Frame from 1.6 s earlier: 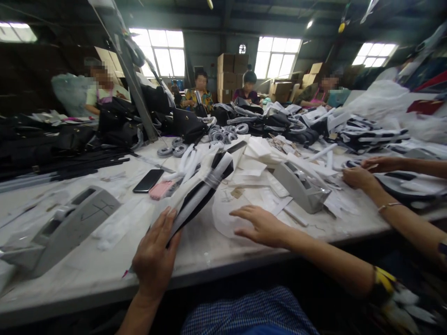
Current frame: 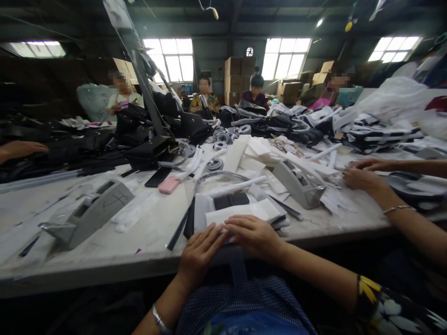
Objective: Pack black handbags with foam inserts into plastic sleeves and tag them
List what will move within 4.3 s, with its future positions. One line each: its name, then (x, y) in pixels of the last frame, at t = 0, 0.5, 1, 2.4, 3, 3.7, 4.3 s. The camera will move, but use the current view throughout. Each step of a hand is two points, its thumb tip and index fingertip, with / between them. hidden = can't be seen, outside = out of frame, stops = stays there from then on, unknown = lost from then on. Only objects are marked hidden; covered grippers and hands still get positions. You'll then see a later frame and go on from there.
clear plastic strip: (237, 265) (237, 265) (237, 265) (226, 225) (237, 253) (240, 262) (239, 254)
white foam tube: (237, 186) (225, 190) (214, 128) (211, 156) stops
left hand: (215, 245)/(227, 235) (219, 241)/(226, 228) (214, 236)/(225, 226) (228, 246)/(237, 237) (229, 242)/(234, 232) (221, 242)/(230, 227) (223, 244)/(231, 232)
right hand: (234, 245)/(224, 236) (235, 191)/(228, 186) (214, 145)/(205, 133) (210, 176)/(210, 174) (227, 212)/(218, 214) (239, 244)/(227, 244) (217, 206)/(215, 205)

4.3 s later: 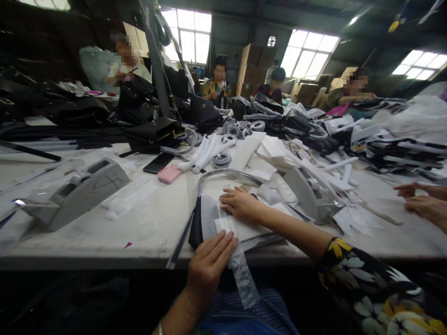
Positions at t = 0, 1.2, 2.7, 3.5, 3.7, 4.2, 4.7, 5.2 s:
black handbag with white foam padding: (237, 220) (248, 223) (248, 224) (242, 216) (239, 216) (238, 217) (233, 220) (243, 218)
clear plastic strip: (239, 262) (235, 267) (236, 273) (239, 273) (241, 251) (230, 228) hidden hidden
left hand: (225, 253)/(237, 241) (226, 252)/(237, 241) (231, 251)/(238, 238) (222, 245)/(231, 231) (222, 246)/(229, 234) (218, 245)/(227, 234) (221, 246)/(227, 230) (222, 248)/(228, 229)
right hand: (222, 206)/(219, 204) (247, 280)/(237, 277) (254, 303)/(242, 299) (243, 279)/(232, 277) (241, 243)/(228, 244) (222, 221)/(227, 215) (249, 201)/(249, 196) (314, 184)/(318, 194)

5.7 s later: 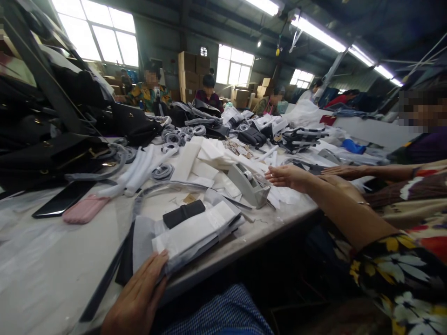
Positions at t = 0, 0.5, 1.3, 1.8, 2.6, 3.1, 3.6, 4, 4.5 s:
black handbag with white foam padding: (185, 232) (183, 233) (171, 240) (173, 241) (179, 233) (182, 232) (181, 235) (184, 236) (186, 237)
piece of clear tape: (265, 181) (266, 199) (168, 246) (166, 243) (163, 238) (161, 230) (164, 230) hidden hidden
left hand: (164, 282)/(167, 254) (163, 280)/(166, 255) (159, 275)/(166, 256) (157, 278)/(169, 261) (159, 277)/(169, 261) (160, 277)/(169, 263) (160, 276)/(169, 262) (156, 282)/(171, 263) (132, 227)/(128, 222)
right hand: (266, 169)/(265, 176) (267, 197)/(269, 202) (172, 249)/(180, 248) (167, 243)/(165, 241) (160, 240)/(159, 223) (143, 219)/(153, 221) (147, 215)/(154, 219) (154, 228)/(150, 215) (221, 204)/(224, 196)

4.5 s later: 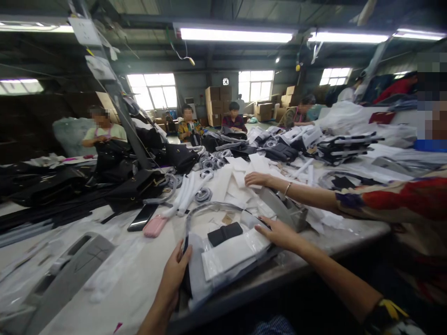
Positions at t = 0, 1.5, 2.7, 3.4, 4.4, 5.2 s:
black handbag with white foam padding: (229, 256) (197, 239) (198, 269) (208, 243) (203, 253) (197, 247)
coiled strap in plastic wrap: (203, 196) (237, 179) (162, 225) (178, 213) (204, 202) (207, 198)
small white paper strip: hidden hidden hidden hidden (199, 206) (185, 193)
left hand: (189, 242)/(184, 238) (109, 226)/(135, 223) (165, 214)/(169, 214) (183, 203)/(180, 202) (204, 206)/(201, 203) (198, 200)/(168, 183)
right hand: (258, 227)/(260, 218) (229, 187)/(230, 187) (183, 258)/(178, 239) unknown

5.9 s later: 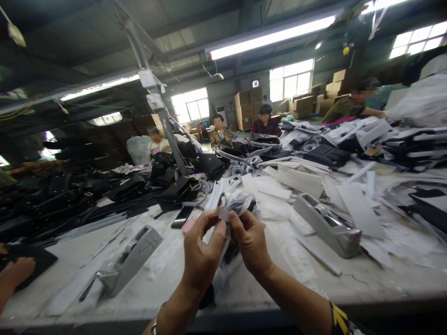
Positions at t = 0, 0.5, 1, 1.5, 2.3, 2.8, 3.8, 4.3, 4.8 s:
black handbag with white foam padding: (225, 256) (229, 260) (229, 260) (233, 258) (238, 250) (237, 250) (224, 262) (229, 253) (236, 256)
coiled strap in plastic wrap: (236, 207) (235, 208) (236, 212) (238, 213) (230, 209) (227, 212) (233, 219) (239, 215) (244, 214)
small white paper strip: (223, 214) (225, 217) (224, 217) (231, 221) (225, 217) (223, 218) (231, 222) (233, 221) (235, 223)
piece of clear tape: hidden hidden hidden hidden (351, 219) (364, 249) (235, 225) (240, 223) hidden
left hand: (226, 220)/(226, 215) (221, 226)/(220, 211) (224, 228)/(221, 210) (234, 224)/(223, 212) (231, 218)/(219, 210) (226, 218)/(216, 209) (235, 230)/(229, 216) (234, 225)/(229, 214) (240, 232)/(231, 218)
right hand: (231, 213)/(230, 221) (226, 216)/(227, 228) (229, 219)/(223, 220) (247, 224)/(241, 219) (356, 213)/(350, 221) (361, 243)/(362, 246) (236, 226)/(243, 242) (240, 220)/(249, 243) (243, 223)/(244, 203)

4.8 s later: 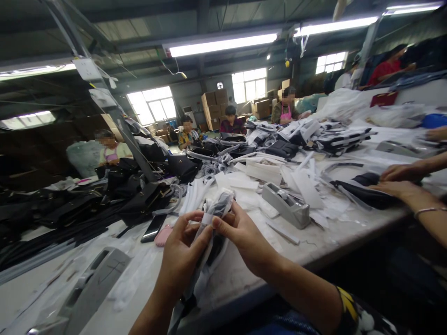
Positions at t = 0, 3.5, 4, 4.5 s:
black handbag with white foam padding: (212, 251) hidden hidden (201, 233)
coiled strap in plastic wrap: (215, 209) hidden hidden (200, 225)
bunch of brown tags with strings: hidden (234, 131) (157, 203) (177, 218)
right hand: (214, 217)/(215, 199) (244, 128)/(242, 122) (180, 195)/(169, 198) (220, 165)/(221, 170)

